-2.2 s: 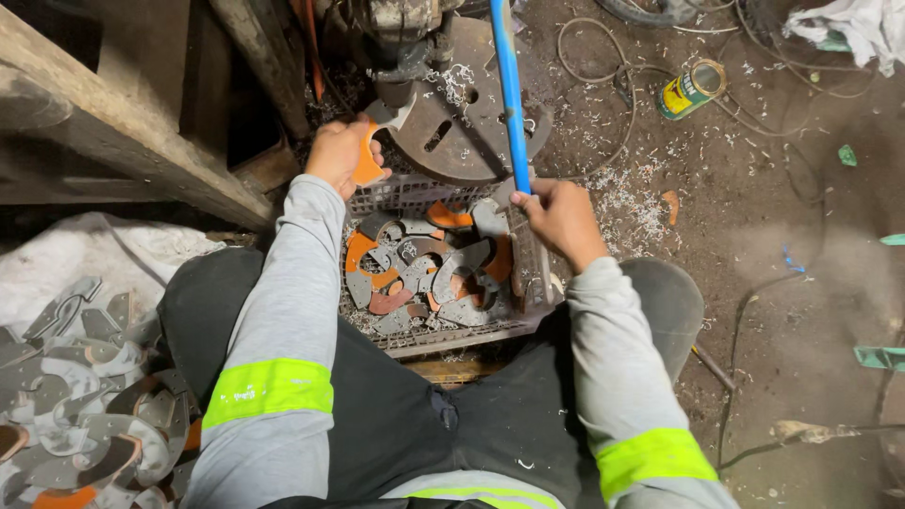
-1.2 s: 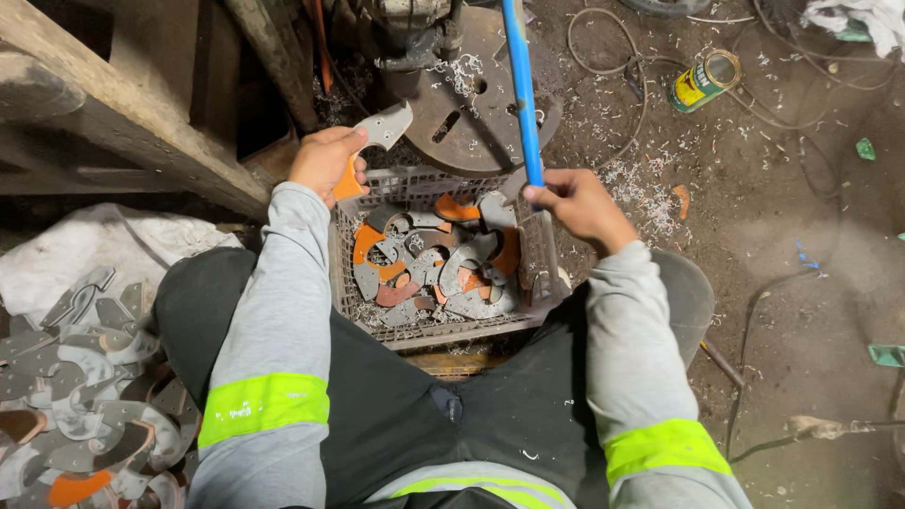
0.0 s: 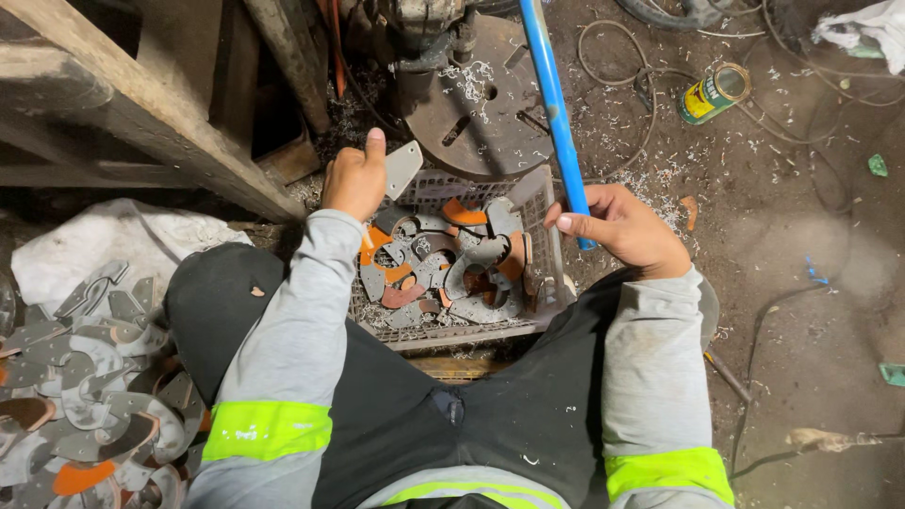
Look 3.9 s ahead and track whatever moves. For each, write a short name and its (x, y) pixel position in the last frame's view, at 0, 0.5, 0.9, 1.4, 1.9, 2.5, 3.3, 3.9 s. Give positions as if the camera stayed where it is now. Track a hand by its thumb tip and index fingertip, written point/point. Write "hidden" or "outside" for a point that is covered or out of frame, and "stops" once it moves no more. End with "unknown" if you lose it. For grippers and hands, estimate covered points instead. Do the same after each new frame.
curved grey, cream and reddish-orange plate: (403, 294) (403, 294) (403, 294) (412, 284) (418, 278) (467, 192) (419, 129) (418, 131)
left hand: (382, 120)/(380, 171) (78, 302)/(73, 303) (343, 188)/(337, 181) (432, 304)/(409, 284) (428, 313)/(410, 293) (455, 220)/(448, 202) (408, 158)/(406, 130) (407, 158)/(406, 134)
right hand: (560, 226)/(549, 222) (569, 217)/(560, 216) (576, 223)/(566, 225) (584, 219)/(565, 218) (578, 213)/(558, 210) (581, 217)/(562, 214) (570, 214)/(556, 214) (568, 216)/(560, 223)

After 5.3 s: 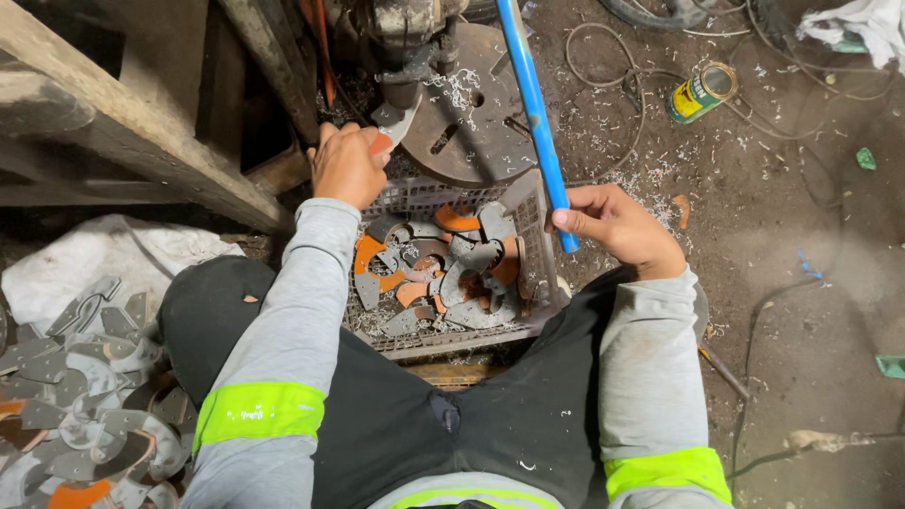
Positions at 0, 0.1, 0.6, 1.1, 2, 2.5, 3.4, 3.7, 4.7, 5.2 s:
blue drill press lever handle: (536, 120) (536, 120) (516, 102) (517, 107) (503, 95) (533, 118) (513, 100) (534, 118) stops
curved grey, cream and reddish-orange plate: (390, 134) (391, 134) (390, 137) (388, 138) (385, 137) (376, 151) (374, 152) (376, 152) (405, 140) (402, 143)
left hand: (383, 159)/(380, 135) (384, 160)/(381, 137) (381, 162)/(379, 137) (381, 163)/(379, 139) (378, 165)/(376, 146) (370, 179)/(367, 153) (367, 183)/(364, 155) (369, 185)/(365, 156) (395, 170)/(396, 149) (396, 176)/(397, 152)
right hand: (558, 220)/(550, 225) (553, 218)/(545, 223) (525, 198)/(530, 200) (522, 203)/(531, 211) (508, 191)/(520, 195) (558, 218)/(543, 223) (524, 189)/(525, 189) (555, 221)/(547, 230) (560, 223)/(554, 229) (560, 221)/(559, 236)

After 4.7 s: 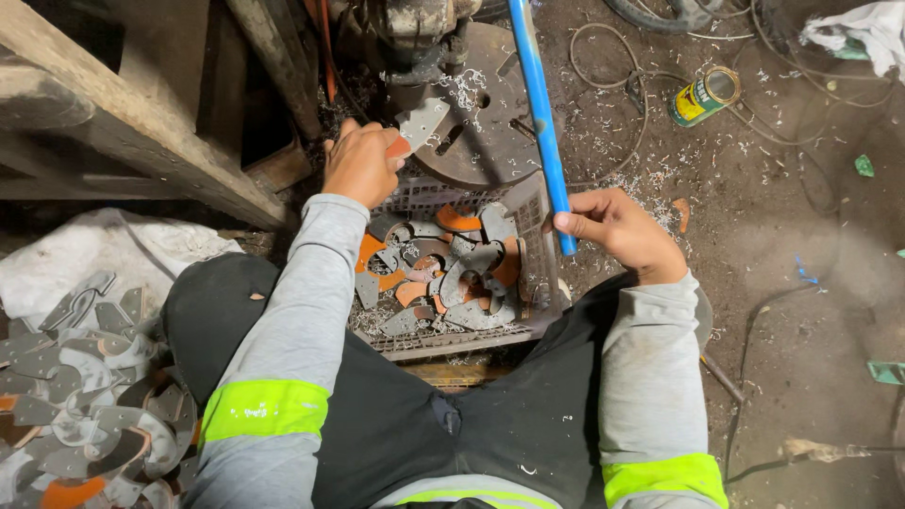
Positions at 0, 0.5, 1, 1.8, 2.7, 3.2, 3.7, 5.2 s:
blue drill press lever handle: (542, 122) (546, 123) (556, 125) (527, 108) (524, 105) (551, 128) (525, 108) (546, 126)
curved grey, cream and reddish-orange plate: (409, 137) (405, 140) (421, 171) (395, 141) (388, 134) (367, 149) (366, 149) (390, 191)
left hand: (397, 168)/(399, 146) (398, 174)/(400, 149) (416, 167)/(427, 170) (385, 131)/(397, 137) (377, 117)/(382, 133) (357, 138)/(369, 146) (355, 141)/(366, 147) (402, 159)/(379, 198)
right hand: (563, 225)/(556, 230) (564, 223)/(562, 238) (588, 223)/(569, 224) (534, 202)/(538, 214) (532, 201)/(533, 210) (576, 225)/(559, 227) (532, 207)/(534, 212) (568, 225)/(553, 223)

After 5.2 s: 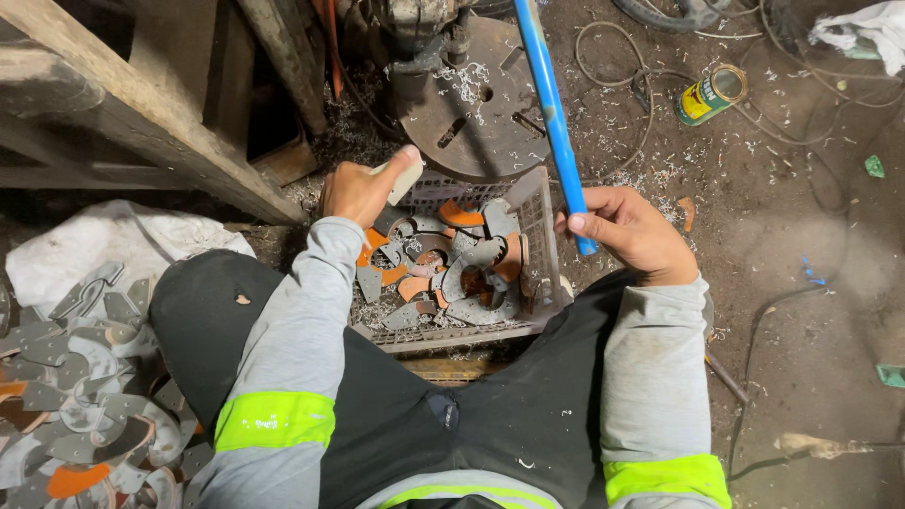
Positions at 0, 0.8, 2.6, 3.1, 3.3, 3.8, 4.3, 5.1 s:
blue drill press lever handle: (553, 123) (536, 115) (553, 124) (549, 102) (550, 101) (548, 99) (555, 114) (549, 118)
curved grey, cream and reddish-orange plate: (394, 187) (451, 261) hidden hidden hidden hidden hidden hidden
curved grey and bright orange plate: (460, 215) (460, 215) (460, 215) (460, 215) (460, 215) (456, 258) (419, 141) (422, 152)
left hand: (407, 155)/(384, 194) (469, 241)/(464, 253) (202, 204)/(207, 208) (429, 239)/(418, 212) (458, 223)/(464, 205) (423, 266)/(436, 257) (399, 174)/(403, 140) (401, 177)/(405, 162)
right hand: (573, 223)/(559, 221) (553, 222)/(538, 218) (557, 215)/(543, 214) (570, 212)/(553, 213) (565, 211)/(550, 210) (564, 216)/(549, 217) (561, 219)/(546, 219) (564, 224)/(560, 234)

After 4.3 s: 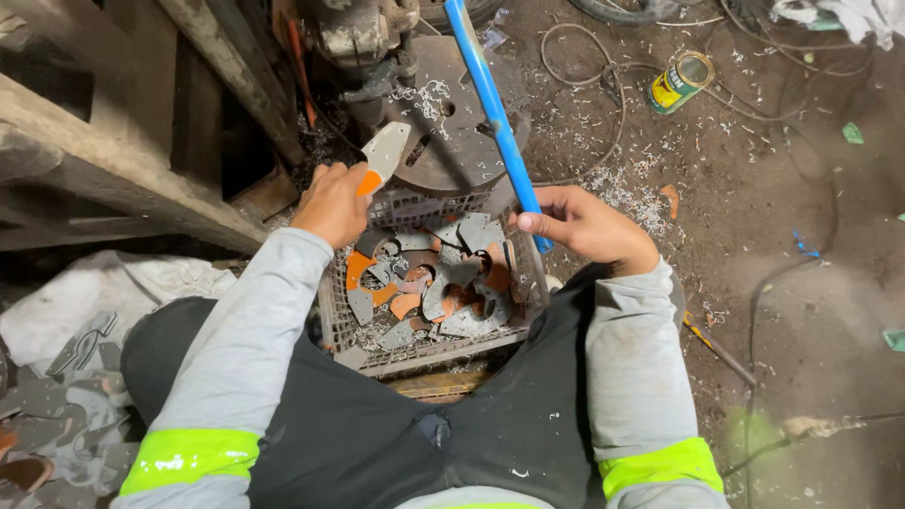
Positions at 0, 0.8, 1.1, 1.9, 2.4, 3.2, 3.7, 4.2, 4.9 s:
blue drill press lever handle: (498, 124) (495, 128) (505, 132) (505, 134) (511, 140) (515, 140) (516, 141) (511, 141) (511, 135)
curved grey and bright orange plate: (376, 167) (380, 176) (407, 212) (364, 185) (253, 297) (90, 462) stops
curved grey plate with pale edge: (470, 321) (470, 321) (470, 321) (470, 321) (470, 321) (470, 321) (470, 321) (477, 320) (476, 303)
curved grey plate: (441, 283) (441, 283) (441, 283) (441, 283) (441, 283) (441, 283) (457, 263) (487, 248) (487, 248)
left hand: (367, 200)/(367, 167) (368, 203)/(372, 187) (390, 198)/(405, 210) (350, 171)/(365, 187) unknown
right hand: (518, 223)/(507, 225) (524, 228)/(524, 237) (547, 224)/(533, 226) (545, 223)/(529, 225) (546, 218)/(530, 220) (542, 219)/(528, 220) (541, 220)/(528, 222) (536, 215)/(520, 214) (539, 218)/(527, 223)

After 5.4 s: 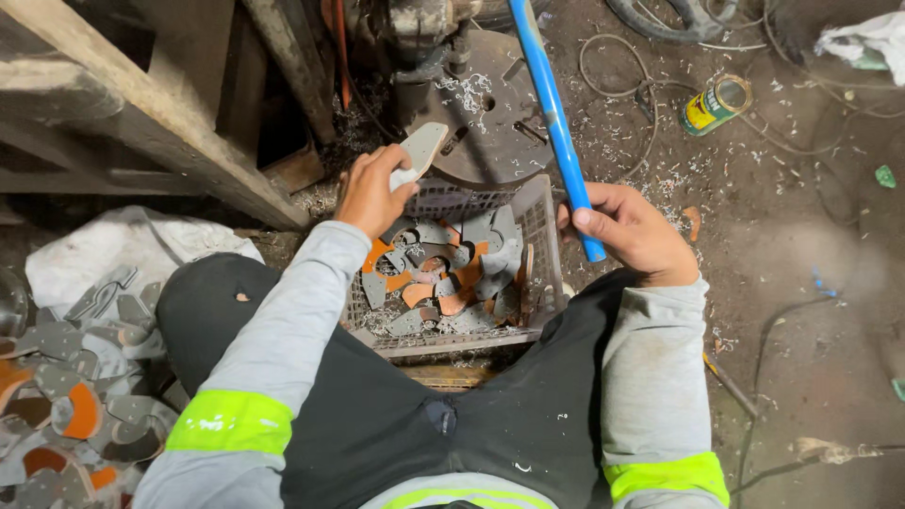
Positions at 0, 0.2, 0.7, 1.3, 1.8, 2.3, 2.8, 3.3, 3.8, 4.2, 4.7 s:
blue drill press lever handle: (556, 124) (553, 123) (548, 127) (542, 119) (543, 119) (535, 112) (531, 99) (528, 100) (562, 131) stops
curved grey plate with pale edge: (414, 158) (413, 152) (416, 139) (420, 138) (419, 139) (418, 138) (422, 140) (421, 142) (445, 277) (435, 165) (344, 174)
left hand: (414, 192)/(403, 169) (412, 184)/(406, 154) (412, 169)/(411, 145) (410, 168)/(409, 142) (407, 170)/(406, 141) (403, 168)/(406, 143) (404, 168)/(407, 143) (405, 168)/(409, 146) (416, 244)/(419, 250) (421, 182)/(429, 166) (357, 197)/(347, 179)
right hand: (575, 221)/(560, 222) (576, 219)/(561, 222) (566, 220)/(552, 221) (548, 217)/(538, 208) (546, 216)/(538, 206) (542, 208)/(540, 213) (526, 191)/(531, 191) (530, 195)/(533, 196) (592, 229)/(576, 235) stops

